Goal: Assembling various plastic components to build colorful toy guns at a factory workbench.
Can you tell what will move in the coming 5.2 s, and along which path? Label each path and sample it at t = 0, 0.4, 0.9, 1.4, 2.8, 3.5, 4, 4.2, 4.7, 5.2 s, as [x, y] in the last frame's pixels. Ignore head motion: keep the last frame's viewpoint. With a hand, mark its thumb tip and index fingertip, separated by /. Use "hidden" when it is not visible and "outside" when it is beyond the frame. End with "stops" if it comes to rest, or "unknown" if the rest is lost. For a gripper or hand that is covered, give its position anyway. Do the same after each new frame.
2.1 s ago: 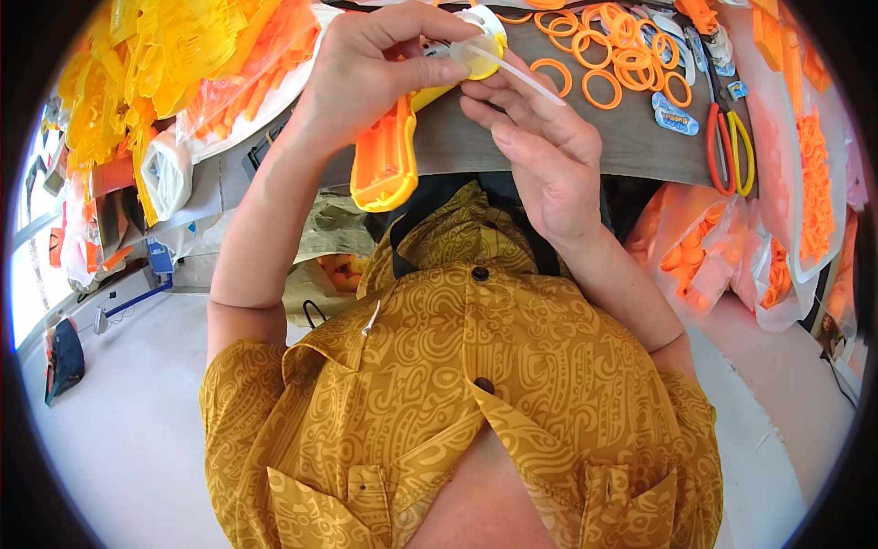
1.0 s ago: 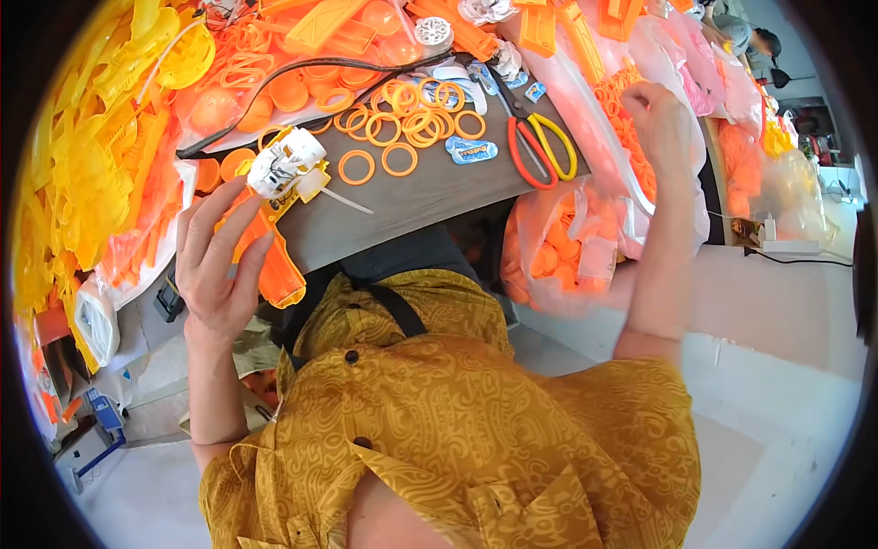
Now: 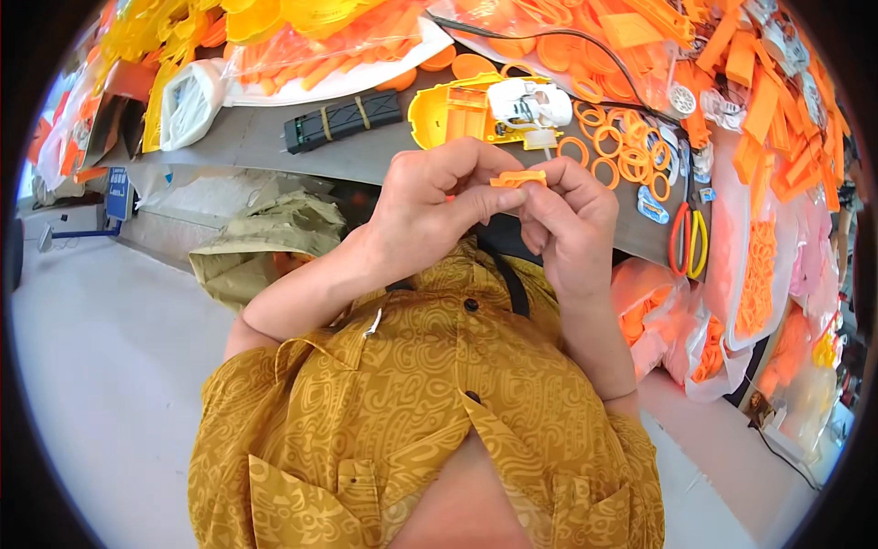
orange ring trigger: [519, 178] [483, 202] [498, 148] [500, 161] [502, 154] stops
black battery pack with rubber bands: [343, 121] [343, 121] [343, 121] [343, 121] [410, 36] [454, 32] [460, 41] [418, 32] [352, 140] [341, 111]
left hand: [514, 199]/[509, 175] [472, 214]/[487, 180] [471, 183]/[480, 112] [479, 175]/[501, 140] [395, 34]/[415, 15] [455, 71]/[433, 23] [420, 84]/[398, 17] [355, 72]/[347, 10] [312, 166]/[322, 139] [263, 37]/[283, 5]
right hand: [528, 185]/[522, 182] [511, 230]/[501, 224] [512, 180]/[506, 161] [514, 183]/[517, 170] [453, 247]/[458, 185] [449, 249]/[454, 188] [428, 242]/[440, 191] [428, 234]/[440, 186] [433, 245]/[452, 177] [464, 216]/[485, 161]

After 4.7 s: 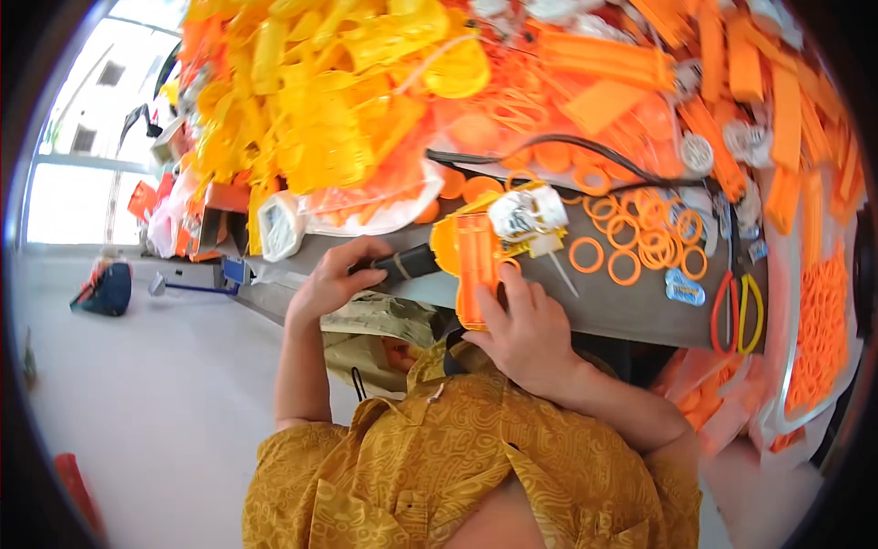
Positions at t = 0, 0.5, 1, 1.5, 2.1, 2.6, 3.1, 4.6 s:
toy gun body with orange grip and white mechanism: [484, 247] [484, 247] [484, 247] [484, 247] [484, 247] [484, 247] [487, 275] [504, 274]
orange ring trigger: [509, 266] [509, 266] [509, 266] [509, 266] [509, 266] [509, 266] [509, 266] [527, 333]
black battery pack with rubber bands: [398, 266] [367, 263] stops
yellow gun shell half: hidden [342, 119] [296, 149] [398, 292] [496, 226] [505, 222] [504, 223] [518, 300]
left hand: [380, 279]/[386, 257] [316, 188]/[319, 165] [258, 198]/[253, 187] [356, 297]/[376, 224] [484, 256]/[470, 198] [494, 253]/[479, 195] [492, 256]/[476, 196] [488, 348]/[502, 257]
right hand: [478, 342]/[482, 288] [494, 321]/[497, 278] [487, 279]/[480, 234] [447, 374]/[444, 363] [549, 318]/[539, 303] [553, 315]/[545, 304] [567, 258]/[579, 224] [541, 328]/[595, 221]

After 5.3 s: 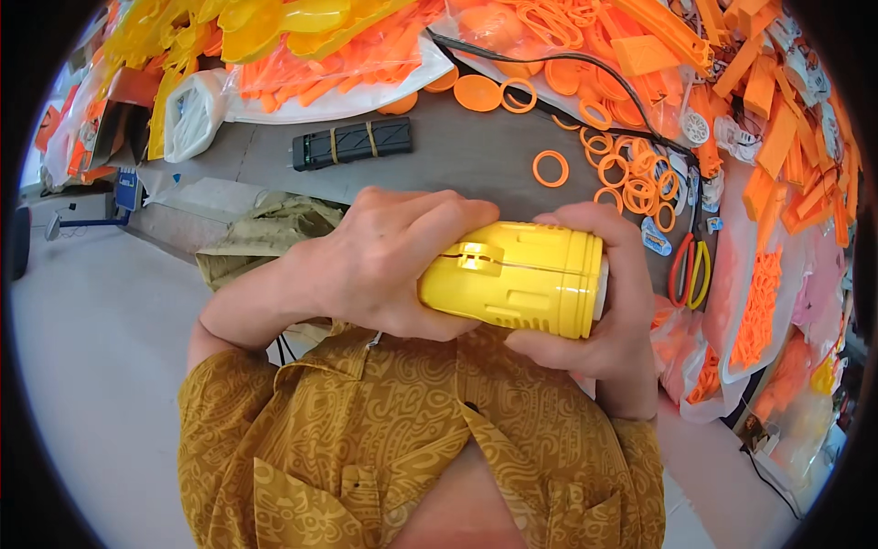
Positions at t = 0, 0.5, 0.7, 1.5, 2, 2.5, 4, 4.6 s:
toy gun body with orange grip and white mechanism: [508, 254] [545, 202] [538, 208] [540, 220] [504, 237] [397, 186] [436, 210] [417, 222]
orange ring trigger: hidden hidden hidden hidden hidden [444, 188] [486, 241] [460, 245]
yellow gun shell half: [505, 295] [528, 246] [520, 249] [529, 253] [493, 277] [357, 193] [412, 222] [395, 238]
left hand: [468, 289]/[493, 212] [466, 257]/[477, 194] [493, 261]/[484, 185] [517, 251]/[505, 154] [469, 282]/[522, 198] [342, 268]/[419, 118] [412, 276]/[451, 144] [382, 240]/[428, 130]
right hand: [504, 347]/[558, 214] [530, 301]/[632, 203] [516, 295]/[615, 207] [508, 302]/[617, 211] [492, 339]/[566, 183] [486, 318]/[508, 215] [492, 248]/[532, 153] [483, 264]/[504, 183]

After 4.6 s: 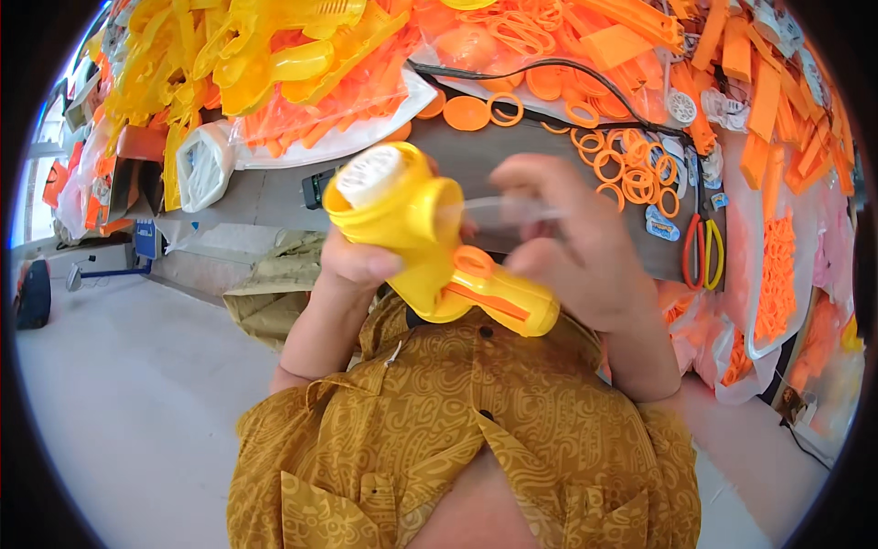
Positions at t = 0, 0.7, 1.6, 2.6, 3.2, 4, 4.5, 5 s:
toy gun body with orange grip and white mechanism: [428, 244] [416, 255] [351, 226] [379, 242] [407, 237] [406, 252] [419, 241] [455, 265]
orange ring trigger: [472, 261] [466, 258] [379, 252] [422, 258] [438, 219] [440, 239] [457, 229] [491, 278]
yellow gun shell half: [409, 261] [398, 287] [329, 251] [360, 277] [385, 245] [385, 259] [405, 253] [440, 270]
orange round end cap: [465, 113] [465, 113] [467, 118] [536, 288] [531, 261] [525, 277] [523, 263] [532, 313]
orange plastic ring: [550, 174] [550, 174] [550, 174] [550, 174] [550, 174] [550, 174] [554, 177] [548, 236]
left hand: [396, 264]/[427, 157] [367, 311]/[389, 167] [259, 258]/[333, 129] [325, 347]/[333, 152] [337, 214]/[392, 147] [342, 230]/[397, 171] [393, 231]/[411, 151] [462, 279]/[460, 207]
right hand: [489, 276]/[504, 197] [542, 318]/[538, 222] [490, 134]/[490, 128] [512, 321]/[534, 246] [526, 286]/[528, 222] [520, 300]/[511, 260] [559, 198]/[558, 188] [558, 261]/[558, 172]

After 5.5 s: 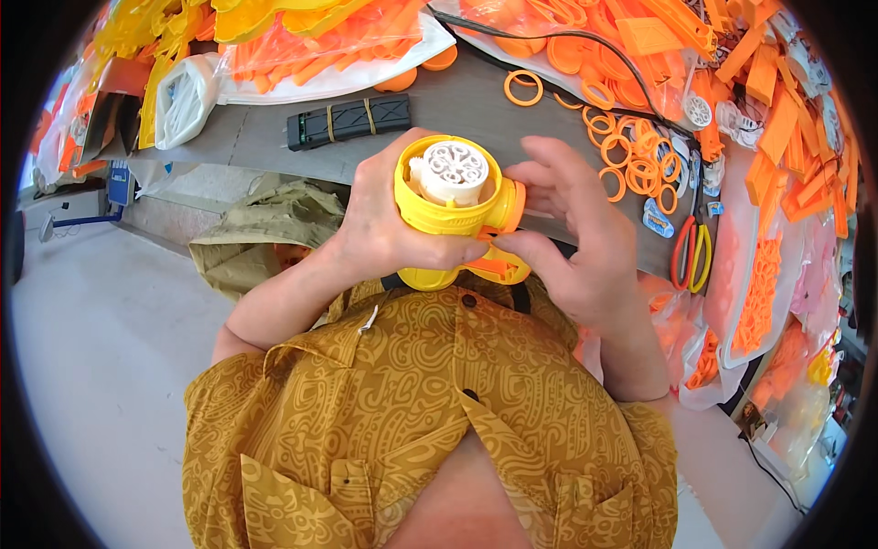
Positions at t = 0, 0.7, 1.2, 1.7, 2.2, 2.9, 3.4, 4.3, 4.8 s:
toy gun body with orange grip and white mechanism: [450, 213] [459, 254] [480, 172] [463, 190] [427, 154] [357, 127] [358, 145] [488, 195] [482, 196]
orange ring trigger: hidden hidden hidden hidden [477, 147] [407, 104] [410, 136] [531, 227] [523, 227]
yellow gun shell half: [439, 231] [449, 304] [464, 220] [444, 202] [406, 169] [339, 143] [343, 158] [475, 202] [469, 201]
orange round end cap: hidden hidden hidden hidden [572, 214] [514, 153] [495, 186] hidden hidden
orange plastic ring: [514, 206] [522, 273] [564, 196] [528, 174] [440, 69] [343, 41] [356, 69] [559, 201] [546, 186]
orange nozzle cap: hidden hidden hidden hidden hidden hidden outside [514, 115] [497, 103]
left hand: [477, 248]/[464, 165] [479, 320]/[477, 217] [497, 272]/[501, 127] [468, 231]/[475, 132] [383, 131]/[420, 69] [315, 109]/[355, 42] [350, 145]/[368, 66] [522, 232]/[541, 120] [515, 224]/[532, 120]
right hand: [503, 242]/[523, 141] [497, 297]/[524, 266] [504, 235]/[539, 205] [499, 224]/[523, 184] [544, 219]/[537, 179] outside outside [575, 138]/[475, 76] [574, 125]/[460, 64]

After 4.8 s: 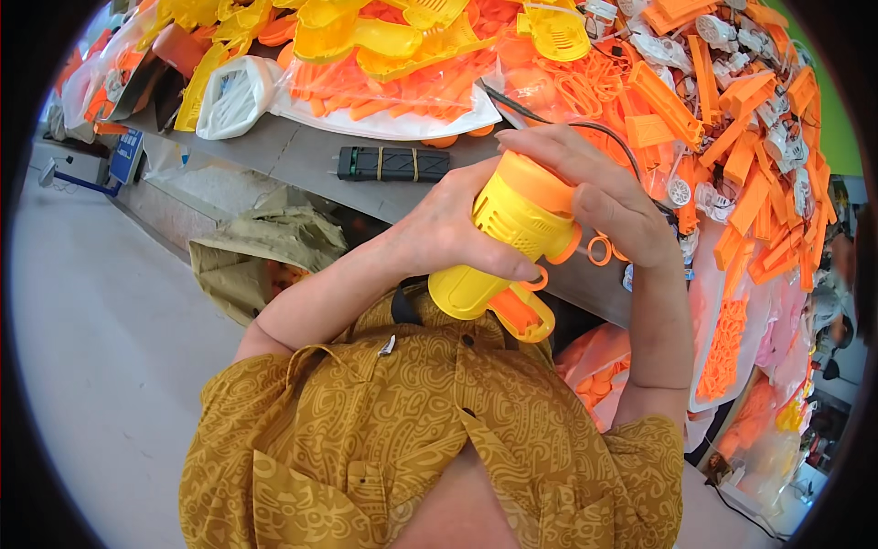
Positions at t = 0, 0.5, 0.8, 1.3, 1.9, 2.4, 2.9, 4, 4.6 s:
toy gun body with orange grip and white mechanism: [506, 250] [506, 264] [492, 307] [490, 319] [485, 320] [525, 307] [529, 309] [491, 248] [502, 238]
orange ring trigger: [535, 277] [535, 290] [519, 331] [511, 352] [506, 351] hidden hidden [484, 283] [492, 269]
yellow gun shell half: [495, 253] [495, 266] [482, 308] [480, 320] [476, 319] [515, 309] [523, 311] [501, 247] [514, 237]
orange plastic ring: [565, 247] [561, 261] [546, 308] hidden hidden hidden hidden [532, 295] [536, 288]
orange nozzle cap: [539, 183] [534, 197] [524, 250] [522, 273] [514, 280] [560, 268] [574, 269] [593, 254] [602, 253]
left hand: [533, 273]/[550, 195] [529, 279]/[540, 202] [515, 321]/[532, 249] [507, 347]/[532, 247] [502, 340]/[522, 258] [539, 342]/[562, 254] [550, 346]/[568, 278] [486, 222]/[477, 188] [477, 227]/[470, 177]
right hand: [594, 209]/[510, 143] [562, 227]/[507, 158] [555, 272]/[499, 218] [530, 327]/[533, 261] [514, 314]/[533, 283] [568, 308]/[577, 223] [556, 276]/[558, 241] [589, 265]/[579, 221] [589, 267]/[595, 218]

